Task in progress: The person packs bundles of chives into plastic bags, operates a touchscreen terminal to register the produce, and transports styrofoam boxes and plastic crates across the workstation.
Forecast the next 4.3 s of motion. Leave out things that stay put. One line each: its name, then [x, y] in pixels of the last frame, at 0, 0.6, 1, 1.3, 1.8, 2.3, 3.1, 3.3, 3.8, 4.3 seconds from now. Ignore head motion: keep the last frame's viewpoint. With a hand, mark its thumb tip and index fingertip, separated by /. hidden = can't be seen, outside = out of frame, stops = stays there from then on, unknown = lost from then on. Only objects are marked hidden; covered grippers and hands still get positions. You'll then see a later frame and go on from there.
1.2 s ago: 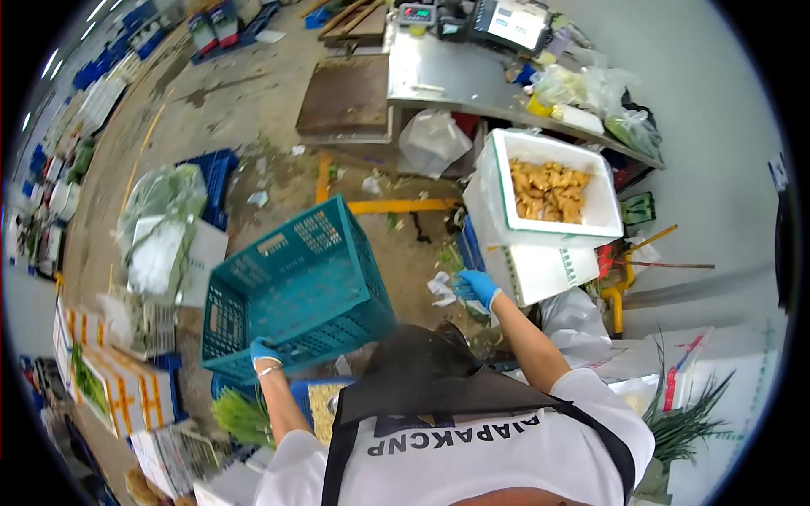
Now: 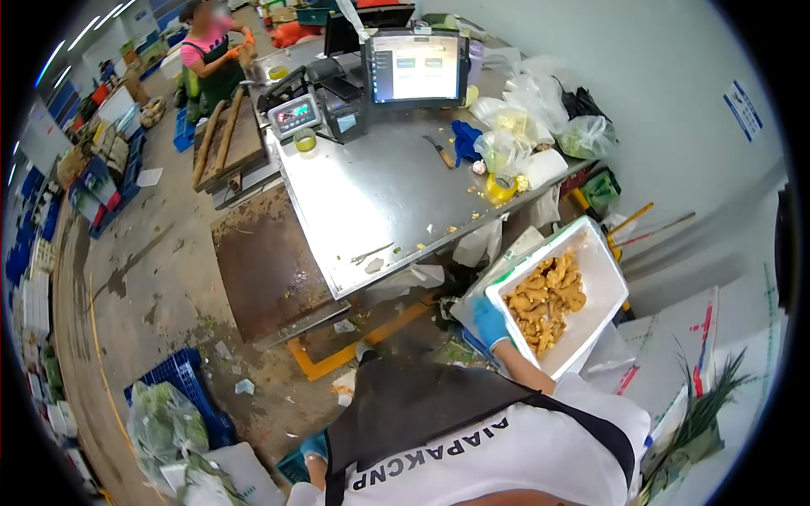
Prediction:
teal plastic crate: [299, 463] hidden hidden hidden hidden hidden hidden hidden hidden [460, 407]
thin white stick: [372, 253] [372, 253] [372, 253] [372, 253] [372, 253] [366, 202] [440, 153] [440, 153] [440, 153] hidden
left hand: [319, 435]/[315, 433] [375, 257]/[352, 223] [367, 195]/[359, 178] [365, 190]/[358, 175] [365, 191]/[358, 178] [367, 185]/[359, 174] [368, 199]/[367, 200] [389, 221]/[392, 212] [459, 251]/[464, 244] [445, 164]/[445, 165]
right hand: [475, 307]/[476, 303] [515, 260]/[535, 253] [419, 112]/[426, 111] [373, 80]/[384, 80] [371, 77]/[379, 81] [383, 187]/[378, 183] [438, 274]/[440, 272] [460, 356]/[462, 355] [481, 408]/[482, 407] [471, 391]/[469, 396]

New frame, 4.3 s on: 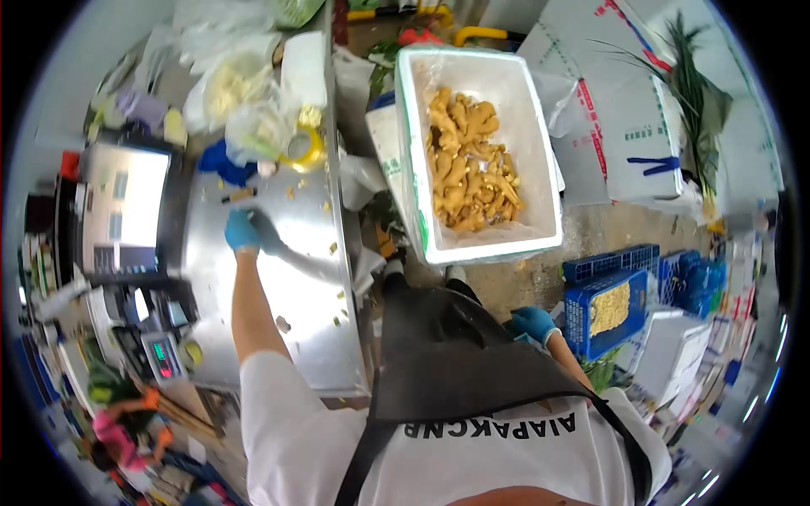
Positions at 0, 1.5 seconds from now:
teal plastic crate: [523, 333] [580, 379]
left hand: [247, 215]/[249, 212] [640, 260]/[644, 254]
right hand: [515, 316]/[516, 313] [589, 352]/[581, 351]

